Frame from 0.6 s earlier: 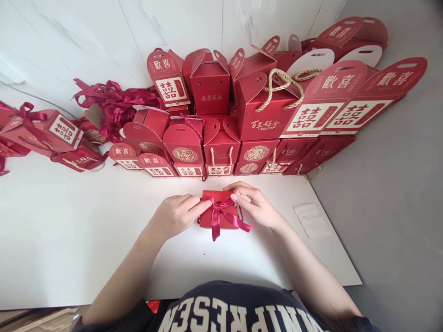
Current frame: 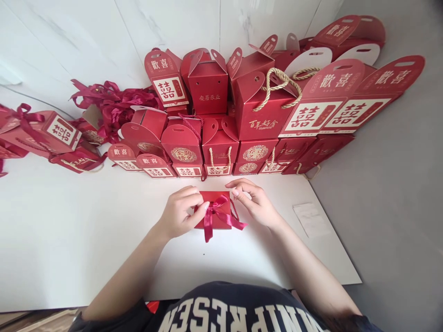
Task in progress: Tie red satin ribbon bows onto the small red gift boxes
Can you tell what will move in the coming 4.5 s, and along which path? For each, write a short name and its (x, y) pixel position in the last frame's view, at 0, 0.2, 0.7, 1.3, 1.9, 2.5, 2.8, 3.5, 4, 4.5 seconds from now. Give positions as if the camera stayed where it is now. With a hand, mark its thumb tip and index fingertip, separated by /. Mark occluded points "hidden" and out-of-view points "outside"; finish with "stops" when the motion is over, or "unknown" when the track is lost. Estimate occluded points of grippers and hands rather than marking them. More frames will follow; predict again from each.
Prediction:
small red gift box with bow: (215, 210) (212, 210) (213, 212) (221, 221) (220, 218) (220, 219) (220, 219) (215, 213) (210, 201) (201, 207)
red satin ribbon bow: (214, 207) (211, 208) (213, 208) (220, 217) (218, 216) (220, 218) (220, 216) (207, 217) (208, 200) (206, 205)
left hand: (205, 203)/(196, 215) (205, 199)/(190, 212) (208, 203)/(192, 212) (219, 222)/(200, 216) (216, 223)/(200, 214) (210, 209)/(201, 221) (212, 210)/(196, 217) (205, 200)/(200, 217) (199, 193)/(193, 206) (202, 198)/(182, 205)
right hand: (234, 193)/(235, 203) (228, 213)/(232, 212) (227, 209)/(233, 215) (232, 207)/(230, 207) (227, 210)/(235, 218) (229, 206)/(234, 218) (229, 208)/(238, 218) (217, 233)/(213, 218) (213, 223)/(204, 225) (208, 240)/(196, 235)

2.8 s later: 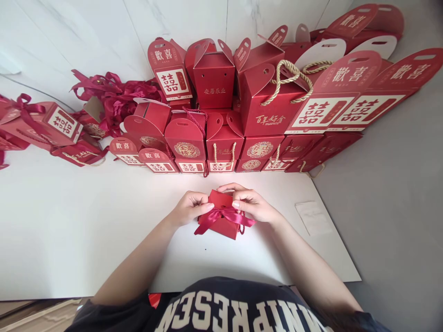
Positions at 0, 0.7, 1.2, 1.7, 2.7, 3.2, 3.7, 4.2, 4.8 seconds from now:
small red gift box with bow: (222, 215) (217, 208) (213, 196) (203, 203) (213, 212) (213, 211) (213, 208) stops
red satin ribbon bow: (222, 212) (210, 212) (211, 196) (209, 201) (212, 209) (212, 209) (212, 208) (213, 204) (214, 205)
left hand: (214, 206)/(198, 212) (208, 196)/(202, 212) (202, 188)/(195, 202) (204, 193)/(184, 200) (208, 214)/(195, 217) (210, 222)/(202, 215) (208, 220)/(190, 215) (209, 216)/(195, 211) (202, 195)/(187, 208)
right hand: (232, 204)/(240, 214) (220, 228)/(216, 213) (216, 219)/(206, 220) (210, 235)/(199, 230) (221, 198)/(224, 205) (222, 202)/(229, 210) (222, 201)/(229, 211) (225, 191)/(233, 206) (228, 191)/(238, 206)

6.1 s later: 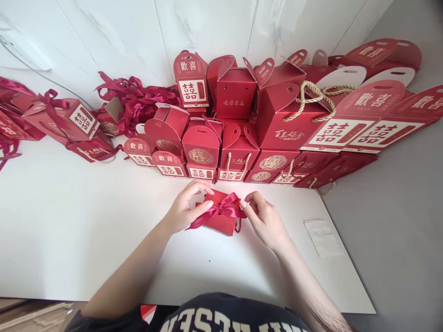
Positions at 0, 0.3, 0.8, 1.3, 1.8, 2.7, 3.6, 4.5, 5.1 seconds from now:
left hand: (212, 202)/(212, 197) (220, 209)/(214, 209) (219, 209)/(215, 211) (219, 208)/(215, 209) (206, 203)/(198, 207) (217, 208)/(194, 209) (213, 228)/(204, 219) (208, 222)/(200, 216) (208, 221)/(199, 216)
right hand: (241, 204)/(245, 211) (236, 214)/(247, 225) (241, 213)/(248, 225) (246, 208)/(252, 221) (213, 231)/(212, 217) (214, 243)/(211, 241) (225, 221)/(224, 194) (226, 220)/(225, 194) (232, 214)/(226, 194)

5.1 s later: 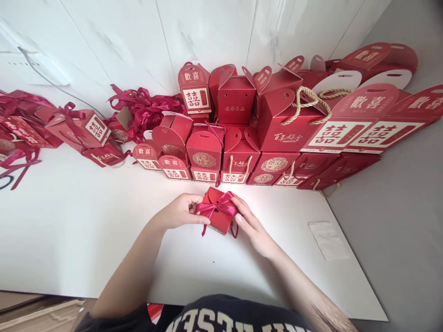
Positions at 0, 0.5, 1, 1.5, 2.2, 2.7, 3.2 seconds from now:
small red gift box with bow: (217, 211) (215, 214) (215, 213) (221, 209) (225, 214) (227, 222) (231, 225)
red satin ribbon bow: (217, 207) (213, 211) (214, 209) (220, 205) (228, 208) (227, 219) (232, 225)
left hand: (212, 222)/(204, 217) (206, 204)/(200, 203) (206, 216)/(205, 230) (206, 214)/(208, 225) (220, 206)/(215, 203) (211, 205)/(207, 211) (215, 206)/(202, 215)
right hand: (235, 215)/(229, 196) (248, 203)/(245, 202) (222, 199)/(228, 206) (230, 198)/(239, 210) (226, 195)/(235, 201) (244, 199)/(247, 207) (238, 241)/(240, 251)

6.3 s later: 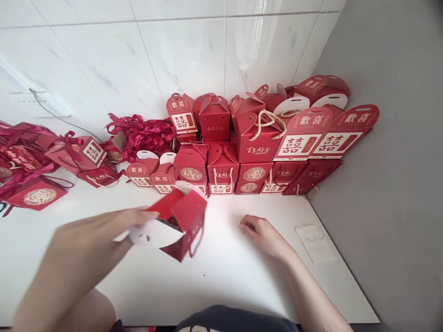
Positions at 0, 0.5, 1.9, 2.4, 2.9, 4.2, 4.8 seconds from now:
small red gift box with open flaps: (179, 218) (208, 226) (213, 207) (212, 214) (213, 212) (212, 205) (212, 205)
loose red satin ribbon: hidden hidden hidden hidden hidden (211, 217) (219, 233)
left hand: (152, 230)/(160, 225) (211, 243)/(207, 236) (214, 228)/(215, 197) (211, 210)/(215, 206) (131, 133)/(128, 137) (209, 217)/(202, 226) (219, 243)/(217, 246)
right hand: (243, 224)/(243, 231) (220, 227)/(218, 230) (219, 224)/(216, 218) (218, 209)/(209, 203) (227, 207)/(224, 208) (214, 215)/(204, 197) (217, 223)/(208, 207)

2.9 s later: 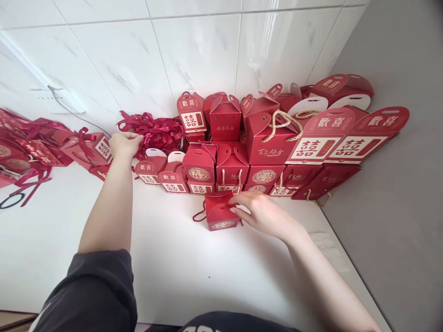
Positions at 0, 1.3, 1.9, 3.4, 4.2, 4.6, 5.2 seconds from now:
loose red satin ribbon: hidden (222, 219) (230, 235) (225, 197) (234, 200) (223, 189) (251, 191)
left hand: (141, 130)/(138, 134) (220, 218)/(212, 227) (229, 246)/(226, 249) (216, 182)/(230, 185) (237, 209)/(245, 216) (216, 186)/(231, 183) (232, 202)/(234, 210)
right hand: (236, 208)/(232, 209) (225, 217)/(215, 198) (228, 226)/(219, 208) (230, 218)/(230, 224) (240, 189)/(229, 192) (224, 203)/(227, 208) (275, 171)/(260, 188)

